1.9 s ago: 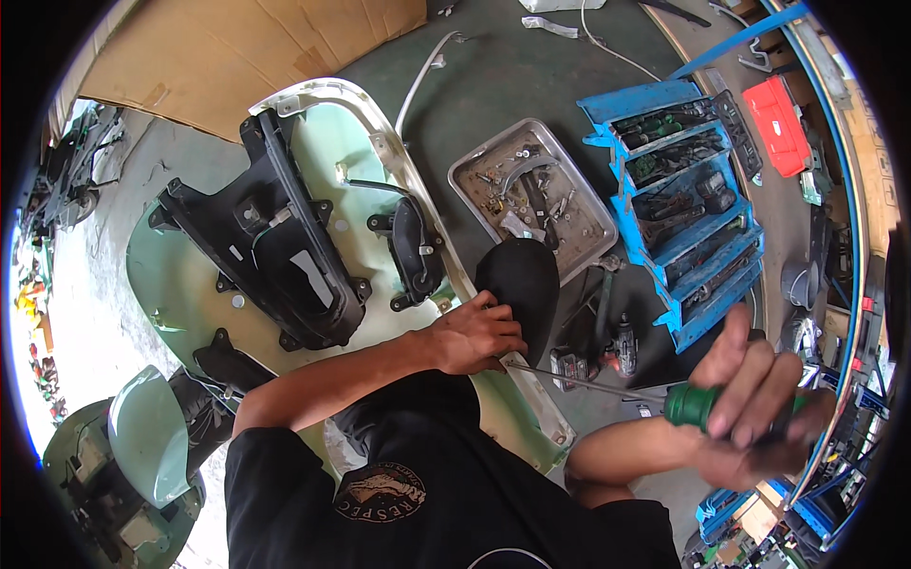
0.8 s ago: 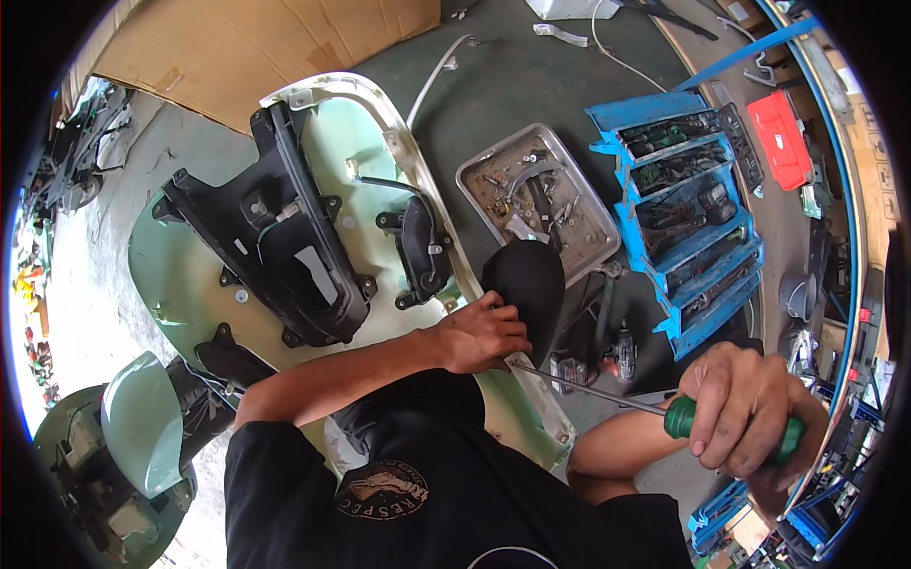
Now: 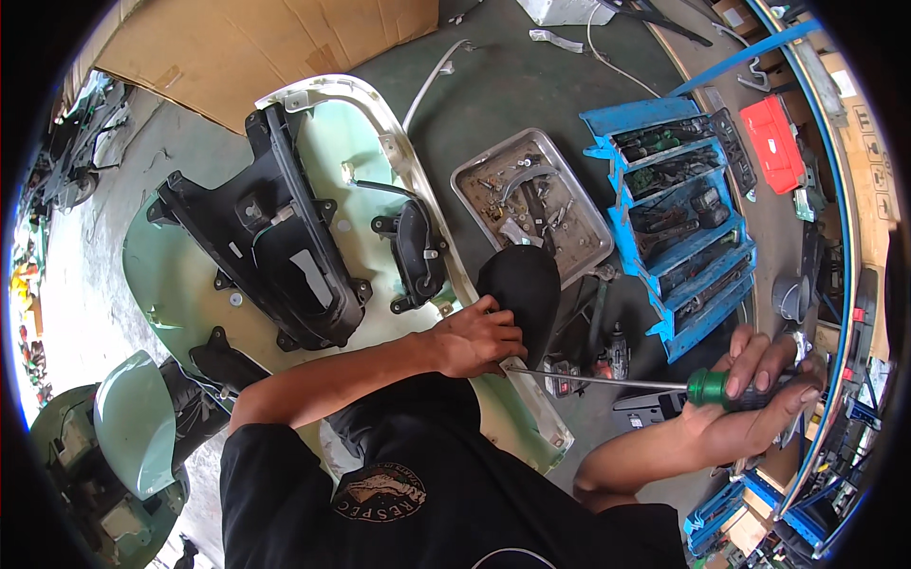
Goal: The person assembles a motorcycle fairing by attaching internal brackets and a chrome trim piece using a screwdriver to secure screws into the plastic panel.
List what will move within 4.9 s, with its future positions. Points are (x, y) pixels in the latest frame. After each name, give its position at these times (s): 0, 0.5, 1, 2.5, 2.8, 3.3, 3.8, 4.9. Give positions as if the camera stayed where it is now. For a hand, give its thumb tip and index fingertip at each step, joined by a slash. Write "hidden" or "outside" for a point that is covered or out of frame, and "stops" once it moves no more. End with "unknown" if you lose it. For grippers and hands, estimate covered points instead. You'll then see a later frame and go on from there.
long green-handled screwdriver: (676, 385) (662, 196) hidden hidden hidden hidden hidden (553, 220)
mint green fairing panel with black brackets: (342, 309) (335, 317) (332, 324) (310, 160) (434, 189) (364, 249) (362, 246) (262, 307)
curved chrome trim strip: (427, 84) (427, 84) (427, 84) hidden hidden hidden hidden (409, 134)
left hand: (498, 373)/(522, 355) (392, 338)/(384, 259) (187, 351)/(186, 329) (78, 176)/(109, 146) (192, 95)/(232, 87) (174, 221)/(191, 207) (164, 360)/(141, 353) (181, 408)/(121, 409)
right hand: (817, 395)/(808, 371) (745, 214)/(753, 216) (581, 250)/(585, 245) outside/(645, 3) (736, 150)/(713, 137) (537, 137)/(536, 135) (505, 122)/(521, 97) (415, 143)/(430, 135)

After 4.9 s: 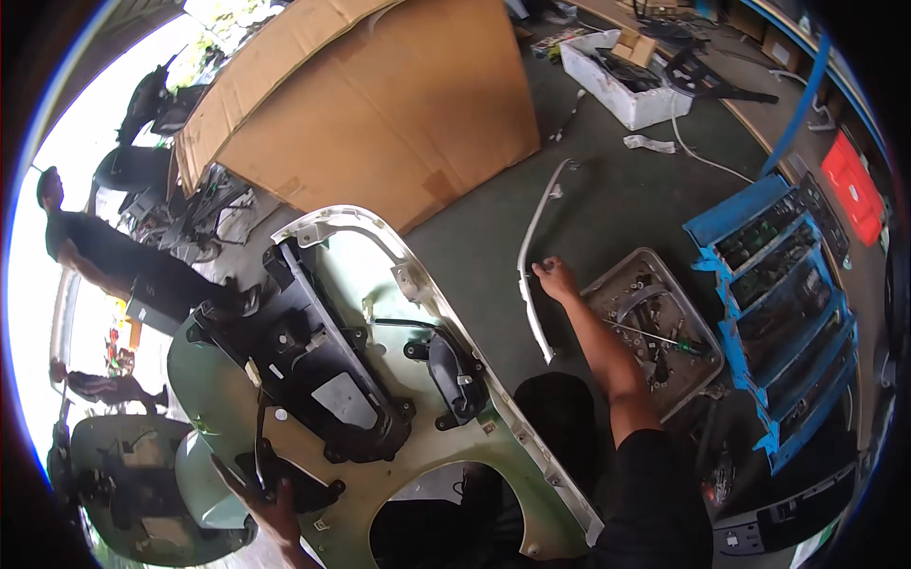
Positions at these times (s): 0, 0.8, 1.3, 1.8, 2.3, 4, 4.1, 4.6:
mint green fairing panel with black brackets: (373, 413) (458, 410) (458, 410) (458, 410) (439, 410) (444, 411) (448, 409) (452, 419)
curved chrome trim strip: (524, 259) (741, 175) (335, 153) (273, 330) (346, 381) (350, 422) (352, 419) (360, 427)
left hand: (273, 477)/(211, 457) (397, 329)/(394, 241) (156, 221)/(269, 112) (218, 368)/(264, 349) (331, 430)/(325, 394) outside/(371, 547) outside/(373, 546) outside/(389, 561)
right hand: (530, 268)/(543, 260) (703, 221)/(710, 201) (388, 460)/(397, 387) (300, 86)/(288, 9) (312, 199)/(341, 181) (334, 181)/(357, 156) (338, 170)/(357, 154) (370, 146)/(375, 144)

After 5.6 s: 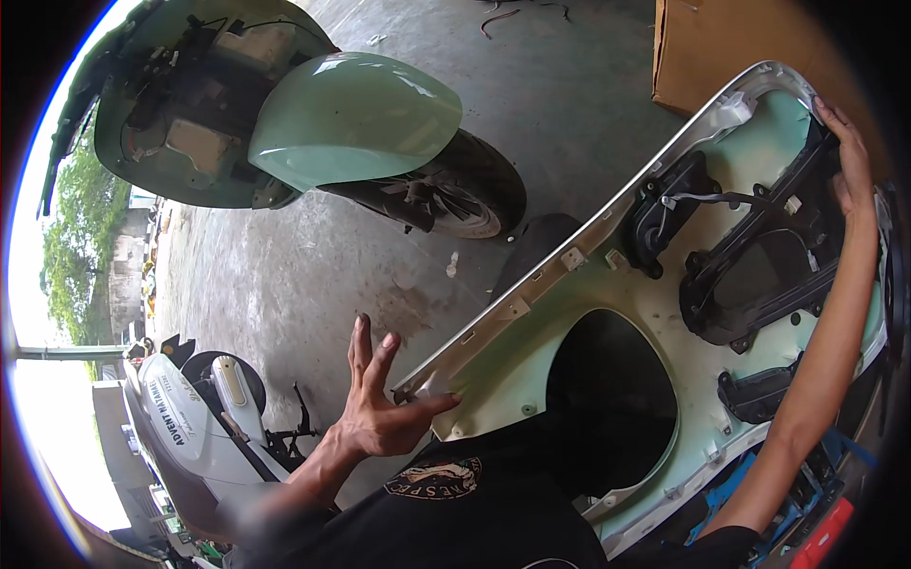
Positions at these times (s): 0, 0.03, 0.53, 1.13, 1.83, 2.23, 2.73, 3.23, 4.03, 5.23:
mint green fairing panel with black brackets: (690, 324) (691, 326) (696, 322) (696, 321) (695, 325) (691, 322) (692, 321) (726, 309) (736, 318) (745, 320)
curved chrome trim strip: (598, 223) (599, 225) (619, 208) (617, 209) (611, 224) (603, 222) (612, 214) (630, 197) (663, 147) (648, 136)
small yellow scrap: hidden hidden hidden hidden (381, 331) (446, 235) (446, 235) hidden hidden hidden
left hand: (430, 394)/(438, 393) (435, 395)/(447, 394) (443, 396)/(436, 399) (443, 399)/(449, 397) (341, 344)/(335, 341) (445, 411)/(435, 297) (445, 406)/(453, 346) (597, 281)/(598, 142) (759, 79)/(761, 78) (757, 46)/(764, 44)
right hand: (820, 104)/(809, 93) (821, 106)/(810, 95) (822, 101)/(807, 88) (818, 106)/(804, 92) (819, 115)/(805, 102) (818, 112)/(804, 98) (833, 108)/(818, 91) (806, 97)/(802, 91) (809, 119)/(816, 109) (705, 400)/(713, 406)

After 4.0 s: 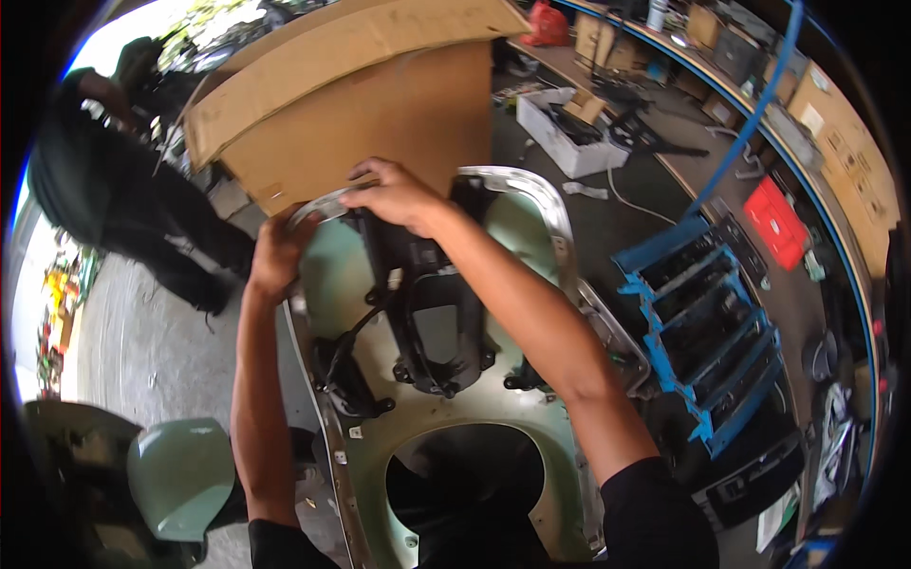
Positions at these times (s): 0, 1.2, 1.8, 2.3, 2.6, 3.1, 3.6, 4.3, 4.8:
long green-handled screwdriver: hidden (578, 351) hidden hidden hidden hidden (591, 352) (669, 91) (286, 58)
mint green fairing panel with black brackets: (441, 370) (431, 375) (423, 384) (413, 393) (410, 394) (431, 388) (425, 378) (424, 380) (415, 386)
curved chrome trim strip: (303, 349) (280, 367) (298, 395) (295, 401) (291, 399) (276, 393) (284, 394) (305, 392) (299, 397)
left hand: (308, 223)/(313, 215) (276, 221)/(281, 209) (302, 218)/(311, 205) (291, 223)/(301, 202) (287, 222)/(292, 197) (257, 230)/(260, 223) (284, 230)/(279, 224) (326, 223)/(327, 207) (316, 226)/(316, 200)
right hand: (348, 202)/(355, 178) (572, 364)/(581, 358) (359, 197)/(362, 186) (314, 212)/(313, 201) (309, 209)/(308, 198) (414, 191)/(417, 159) (611, 361)/(611, 347) unknown

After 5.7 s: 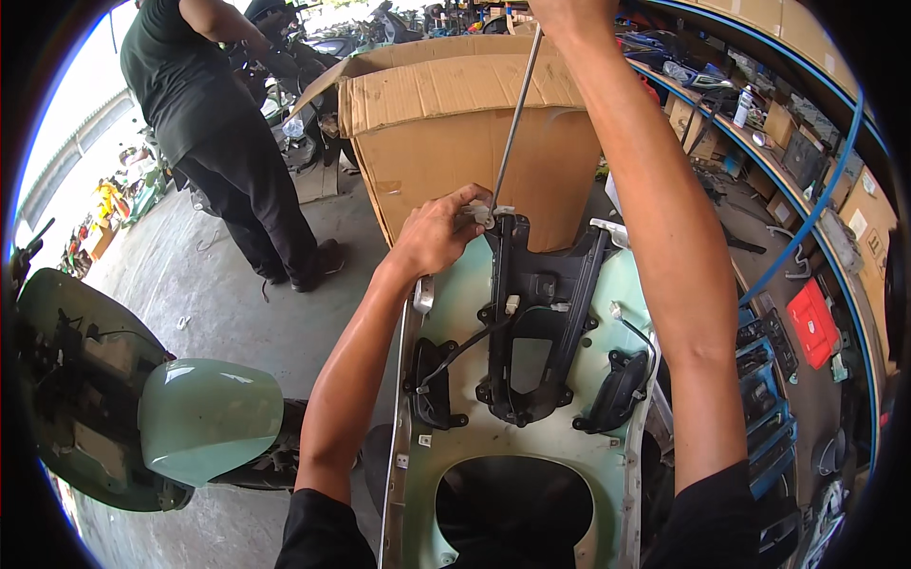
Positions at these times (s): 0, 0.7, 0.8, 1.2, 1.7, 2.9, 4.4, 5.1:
long green-handled screwdriver: (528, 71) (519, 70) (528, 69) (546, 51) (512, 56) (531, 67) (560, 69) (536, 46)
left hand: (477, 229)/(481, 204) (477, 231)/(484, 207) (476, 230)/(485, 207) (484, 232)/(487, 211) (483, 236)/(488, 220) (474, 236)/(479, 221) stops

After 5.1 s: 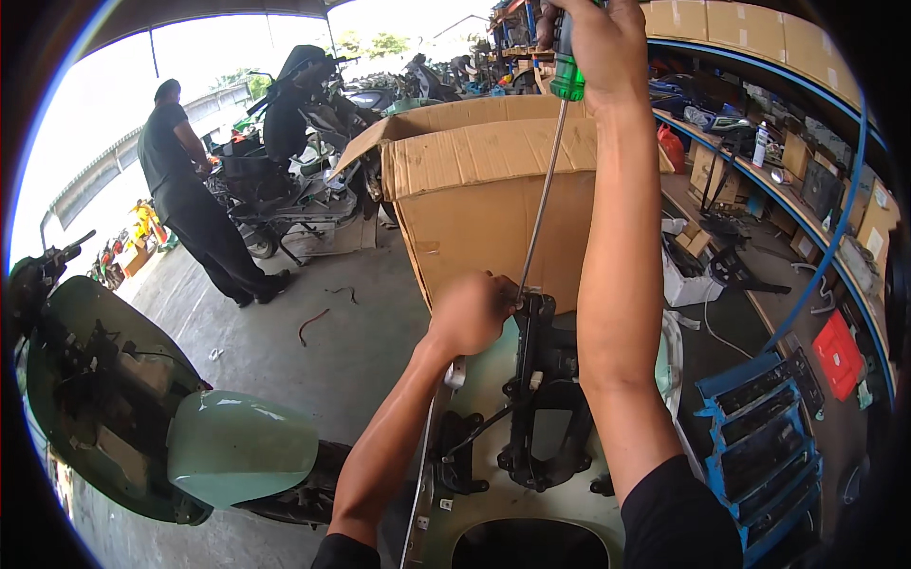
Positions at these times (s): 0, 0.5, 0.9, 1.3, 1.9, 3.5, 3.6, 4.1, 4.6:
long green-handled screwdriver: (558, 131) (563, 133) (557, 137) (564, 149) (561, 140) hidden hidden (645, 509) (628, 503)
mint green fairing panel with black brackets: (544, 462) (544, 467) (543, 464) (541, 466) (544, 468) (496, 472) (510, 472) (495, 486) (505, 485)
curved chrome trim strip: (426, 448) (426, 451) (425, 446) (424, 451) (427, 450) (408, 397) (410, 393) (387, 426) (408, 447)
left hand: (507, 312)/(509, 297) (506, 311)/(508, 296) (505, 310)/(510, 295) (500, 311)/(504, 298) (509, 311)/(512, 297) (389, 441)/(374, 418) (413, 501)/(392, 462) (374, 562)/(348, 534) outside/(366, 565)
right hand: outside outside outside outside outside (655, 499)/(661, 497) (661, 500)/(666, 499) (654, 491)/(657, 485) (628, 483)/(632, 477)

